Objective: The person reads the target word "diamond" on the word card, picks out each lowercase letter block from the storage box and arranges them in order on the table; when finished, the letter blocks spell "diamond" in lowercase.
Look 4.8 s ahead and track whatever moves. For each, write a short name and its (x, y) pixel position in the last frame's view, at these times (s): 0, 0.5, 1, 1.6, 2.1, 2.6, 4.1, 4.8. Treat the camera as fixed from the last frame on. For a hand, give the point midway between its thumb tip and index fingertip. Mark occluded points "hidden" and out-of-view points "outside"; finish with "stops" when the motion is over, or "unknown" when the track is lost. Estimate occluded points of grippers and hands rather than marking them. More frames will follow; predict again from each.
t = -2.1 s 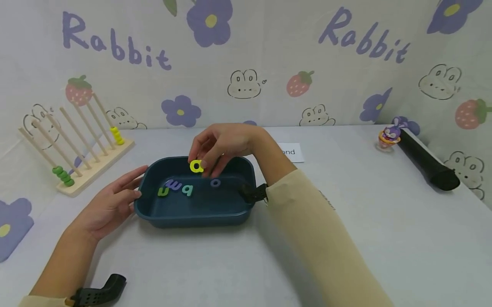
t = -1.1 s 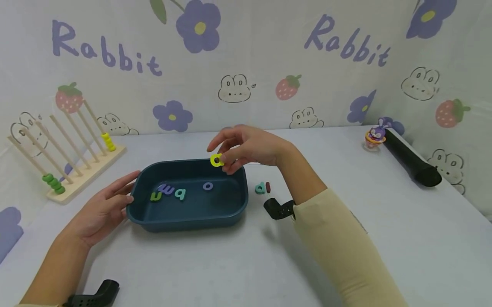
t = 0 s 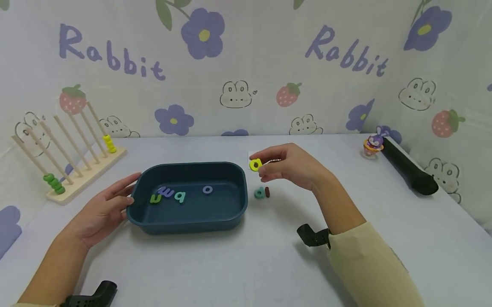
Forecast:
yellow letter a block: (255, 165) (265, 174) (276, 180) (276, 189) stops
right hand: (259, 164) (267, 174) (278, 182) (279, 187) (279, 189) (279, 189) (271, 170) (237, 159)

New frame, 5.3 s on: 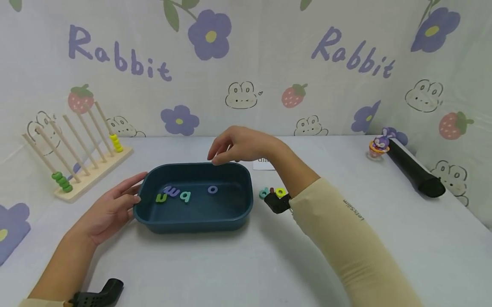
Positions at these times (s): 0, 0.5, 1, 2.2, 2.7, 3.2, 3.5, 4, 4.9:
purple letter m block: (171, 191) (171, 191) (171, 191) (170, 191) (176, 195) (177, 199) (176, 198) (169, 186) (199, 157)
right hand: (220, 161) (202, 165) (191, 171) (180, 187) (184, 192) (186, 196) (186, 195) (178, 182) (205, 158)

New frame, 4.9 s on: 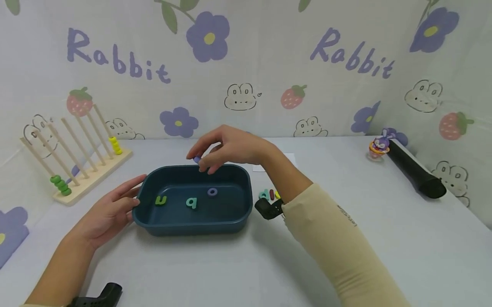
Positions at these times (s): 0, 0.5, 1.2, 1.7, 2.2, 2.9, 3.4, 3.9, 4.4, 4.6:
purple letter m block: (198, 159) (217, 162) (236, 161) (246, 159) (255, 160) (276, 169) (289, 175) (294, 180) (296, 186) (296, 189)
right hand: (204, 161) (222, 161) (242, 159) (249, 161) (258, 162) (278, 169) (288, 175) (294, 180) (296, 185) (296, 187)

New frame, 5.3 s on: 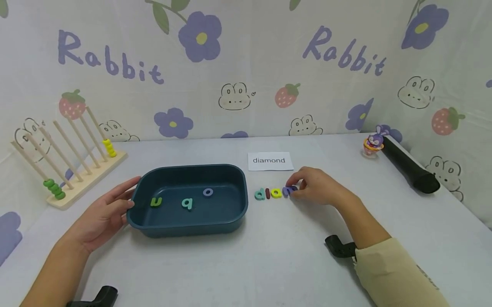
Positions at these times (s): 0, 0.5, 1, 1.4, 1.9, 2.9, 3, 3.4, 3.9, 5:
right hand: (290, 188) (289, 189) (289, 189) (289, 188) (288, 181) (265, 168) (262, 167) (251, 163) (234, 162) (209, 164)

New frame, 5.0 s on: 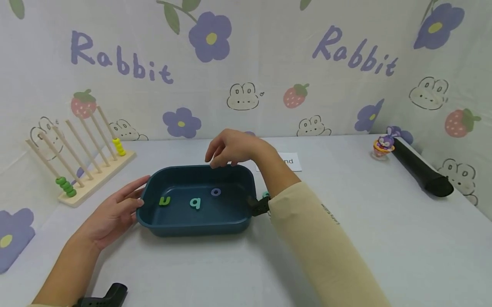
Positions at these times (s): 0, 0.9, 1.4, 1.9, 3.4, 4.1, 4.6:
blue-purple letter o block: (216, 192) (216, 192) (215, 194) (213, 199) (211, 199) (201, 180) (214, 157)
right hand: (217, 164) (217, 185) (217, 189) (220, 197) (219, 196) (207, 181) (218, 161)

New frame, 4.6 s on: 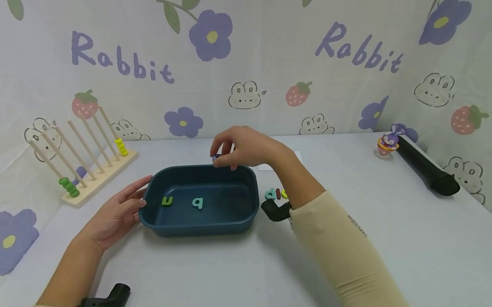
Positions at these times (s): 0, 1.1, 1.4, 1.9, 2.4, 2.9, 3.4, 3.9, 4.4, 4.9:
blue-purple letter o block: (216, 158) (262, 152) (274, 156) (292, 162) (306, 169) (311, 174) (315, 186) (314, 190) stops
right hand: (221, 161) (262, 157) (273, 160) (290, 166) (303, 172) (308, 176) (312, 186) stops

